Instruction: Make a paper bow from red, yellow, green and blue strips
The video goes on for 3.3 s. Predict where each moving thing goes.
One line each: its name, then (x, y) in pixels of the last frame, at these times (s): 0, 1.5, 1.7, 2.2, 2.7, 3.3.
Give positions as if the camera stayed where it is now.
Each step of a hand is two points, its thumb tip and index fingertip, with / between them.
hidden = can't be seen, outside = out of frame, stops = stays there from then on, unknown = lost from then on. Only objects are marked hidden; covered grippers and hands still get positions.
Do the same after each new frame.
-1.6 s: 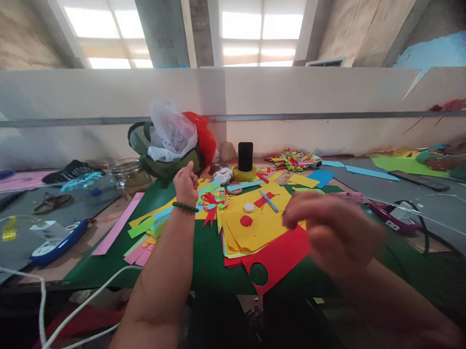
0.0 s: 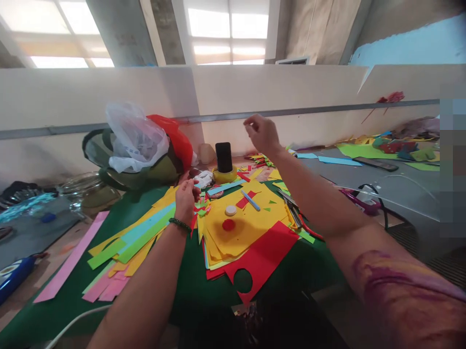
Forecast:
yellow paper strip: (256, 174) (254, 162) (254, 149) (221, 199) (216, 189) (215, 189)
left hand: (194, 177)/(197, 183) (216, 187)/(214, 189) (215, 184)/(213, 188) (202, 175)/(230, 196) (215, 182)/(220, 192) (212, 177)/(223, 184)
right hand: (248, 129)/(244, 130) (255, 150)/(257, 151) (256, 139)/(258, 142) (230, 172)/(231, 176) (233, 177)/(239, 182) (224, 186)/(231, 184)

